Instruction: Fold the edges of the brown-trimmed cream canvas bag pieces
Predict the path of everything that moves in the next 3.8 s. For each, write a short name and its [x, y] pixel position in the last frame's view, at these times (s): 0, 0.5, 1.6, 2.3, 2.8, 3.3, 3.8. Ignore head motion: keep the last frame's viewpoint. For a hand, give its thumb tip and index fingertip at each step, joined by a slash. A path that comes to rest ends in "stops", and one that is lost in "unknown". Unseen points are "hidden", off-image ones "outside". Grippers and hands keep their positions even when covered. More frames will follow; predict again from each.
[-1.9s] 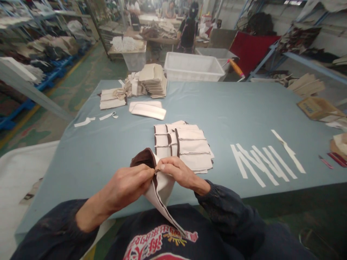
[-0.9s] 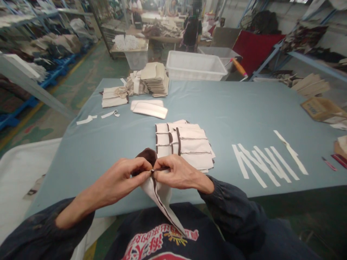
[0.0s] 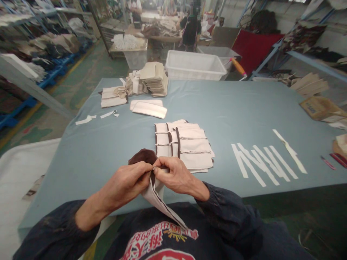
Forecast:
left hand: [147, 172]/[152, 177] [148, 177]/[156, 178] [153, 177]/[150, 186] [154, 172]/[147, 186] [149, 178]/[139, 192] [141, 161]/[143, 179] [152, 170]/[139, 182]
right hand: [155, 171]/[154, 175] [157, 174]/[157, 178] [162, 175]/[160, 179] [154, 178]/[163, 180] [164, 164]/[166, 176] [165, 157]/[173, 165] [177, 154]/[178, 164]

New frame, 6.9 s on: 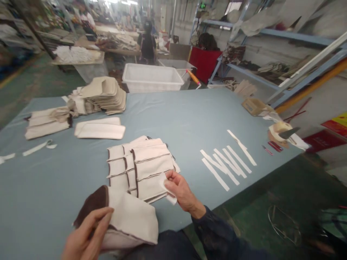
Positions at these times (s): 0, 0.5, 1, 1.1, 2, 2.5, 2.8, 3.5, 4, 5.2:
cream canvas bag piece with brown lining: [124, 218] [83, 256] outside outside [79, 241] [67, 256] outside [65, 256] [69, 259] outside
white fabric strip: [169, 191] [78, 239] [57, 241] [60, 240] [87, 217] [66, 241] [64, 244] [70, 240] [71, 243] outside
left hand: [112, 218]/[113, 218] [78, 233]/[88, 238] [67, 229]/[68, 241] [70, 228]/[70, 240] [77, 230]/[79, 235] [69, 231]/[69, 243] [69, 233]/[70, 243] [67, 231]/[72, 242] [73, 243]/[74, 246] [35, 256]/[56, 255]
right hand: [164, 182]/[165, 181] [89, 225]/[97, 224] [70, 236]/[60, 229] [71, 236]/[59, 231] [95, 211]/[98, 218] [81, 229]/[86, 233] [81, 228]/[85, 233] [78, 230]/[81, 235] [79, 234]/[84, 239] [48, 244]/[48, 229]

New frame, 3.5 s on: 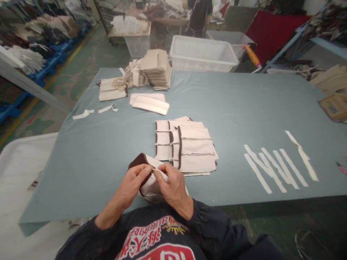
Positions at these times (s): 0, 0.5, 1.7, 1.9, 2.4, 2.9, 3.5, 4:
cream canvas bag piece with brown lining: [151, 183] [152, 186] [157, 201] [160, 202] [160, 196] [159, 189] [154, 188] [160, 198]
white fabric strip: [160, 174] [159, 176] [169, 195] [170, 195] [165, 193] [162, 190] [158, 199] [160, 208]
left hand: [153, 168]/[152, 177] [155, 177]/[153, 180] [154, 174]/[162, 179] [155, 176]/[160, 178] [154, 176]/[165, 177] [152, 177]/[161, 172] [155, 182]/[148, 192] [154, 193]/[138, 195]
right hand: [156, 170]/[157, 174] [157, 174]/[158, 178] [165, 169]/[159, 160] [162, 174]/[167, 175] [165, 177]/[167, 180] [165, 173]/[162, 177] [166, 179]/[157, 184] [154, 185]/[156, 186]

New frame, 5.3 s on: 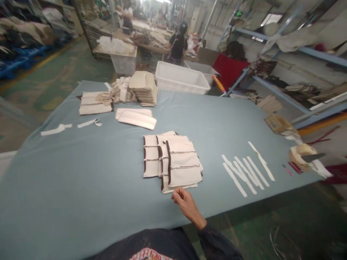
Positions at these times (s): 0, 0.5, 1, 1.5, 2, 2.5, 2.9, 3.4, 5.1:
cream canvas bag piece with brown lining: [152, 154] [159, 152] [167, 156] [139, 194] [154, 201] [160, 230] [175, 255] [174, 249] hidden
right hand: [173, 192]/[173, 198] [185, 193]/[186, 197] [186, 178]/[186, 187] [174, 191]/[177, 191] [165, 199]/[162, 201] [154, 223]/[161, 211] [161, 223]/[163, 217] [158, 210]/[163, 214] [228, 172]/[226, 172]

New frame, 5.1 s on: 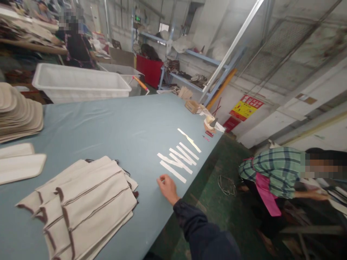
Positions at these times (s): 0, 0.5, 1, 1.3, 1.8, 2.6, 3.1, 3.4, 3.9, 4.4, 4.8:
white fabric strip: [173, 172] [174, 172] [119, 214] outside outside outside outside outside hidden hidden outside
right hand: [158, 181]/[158, 180] [164, 166]/[166, 164] [111, 206]/[115, 212] outside outside outside unknown

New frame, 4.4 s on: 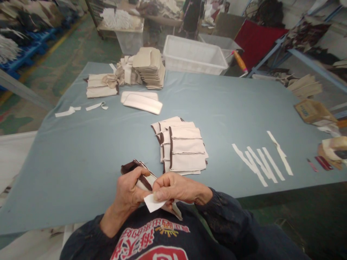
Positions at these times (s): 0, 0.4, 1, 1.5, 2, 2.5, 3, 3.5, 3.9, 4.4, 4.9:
cream canvas bag piece with brown lining: [147, 185] [148, 181] [141, 183] [140, 186] [141, 185] [142, 185] [142, 185] [142, 182] [143, 183] [140, 179] [145, 178]
white fabric strip: [154, 202] [167, 187] [151, 180] [149, 181] [150, 177] [150, 178] [151, 177] [152, 180] [151, 178] [146, 179] [145, 183]
left hand: [157, 183]/[147, 179] [154, 178]/[151, 166] [147, 179]/[149, 182] [139, 177]/[149, 182] [148, 180]/[147, 184] [149, 179]/[148, 183] [149, 180]/[150, 181] [146, 175]/[147, 180] [144, 171]/[143, 177] [148, 174]/[144, 181] [139, 175]/[142, 175]
right hand: [150, 199]/[159, 201] [163, 181]/[166, 186] [154, 178]/[156, 186] [153, 180]/[155, 188] [152, 180]/[153, 189] [152, 179]/[153, 187] [154, 179]/[155, 186] [152, 183]/[152, 181] [153, 183]/[151, 177] [147, 184]/[149, 190] [148, 177]/[152, 194]

